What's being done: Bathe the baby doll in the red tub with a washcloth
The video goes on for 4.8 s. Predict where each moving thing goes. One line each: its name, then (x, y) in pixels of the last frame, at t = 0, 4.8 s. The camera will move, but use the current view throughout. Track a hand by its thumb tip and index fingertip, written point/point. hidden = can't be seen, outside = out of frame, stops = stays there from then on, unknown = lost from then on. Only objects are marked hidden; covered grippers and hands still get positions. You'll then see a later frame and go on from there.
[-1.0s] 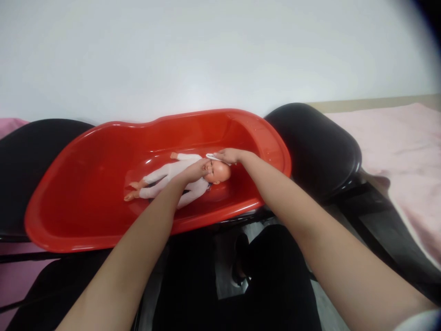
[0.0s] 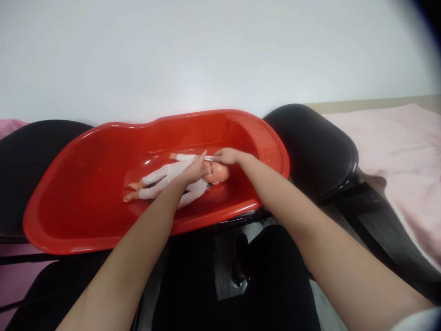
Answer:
right hand: (208, 159)/(213, 163) (220, 180)/(217, 161)

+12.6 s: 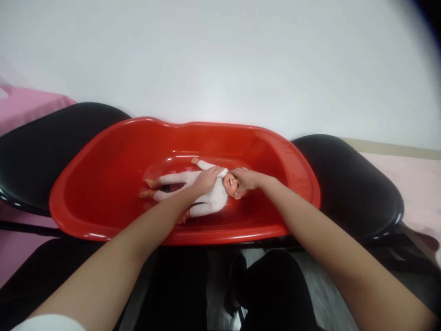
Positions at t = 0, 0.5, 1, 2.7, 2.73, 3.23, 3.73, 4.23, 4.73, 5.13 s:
white washcloth: (221, 173) (201, 166) (181, 159) (220, 169) (218, 168) (214, 158) (216, 169) (198, 157) (213, 169) (213, 166)
right hand: (236, 197)/(229, 179) (235, 196)/(230, 179) (235, 196)/(228, 178) (248, 196)/(239, 176) stops

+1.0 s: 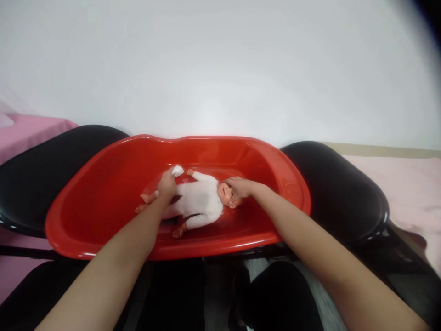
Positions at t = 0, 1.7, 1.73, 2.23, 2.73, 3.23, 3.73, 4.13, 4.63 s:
white washcloth: (177, 171) (215, 179) (214, 178) (209, 169) (212, 179) (194, 168) (209, 180) (209, 176) (209, 172)
left hand: (176, 172)/(178, 166) (209, 180)/(215, 175) (208, 180)/(213, 174) (203, 172)/(207, 164) (207, 180)/(212, 177) (191, 170)/(194, 167) (205, 180)/(207, 179) unknown
right hand: (231, 205)/(224, 187) (243, 204)/(234, 184) (243, 204)/(234, 184) (241, 204)/(233, 185) stops

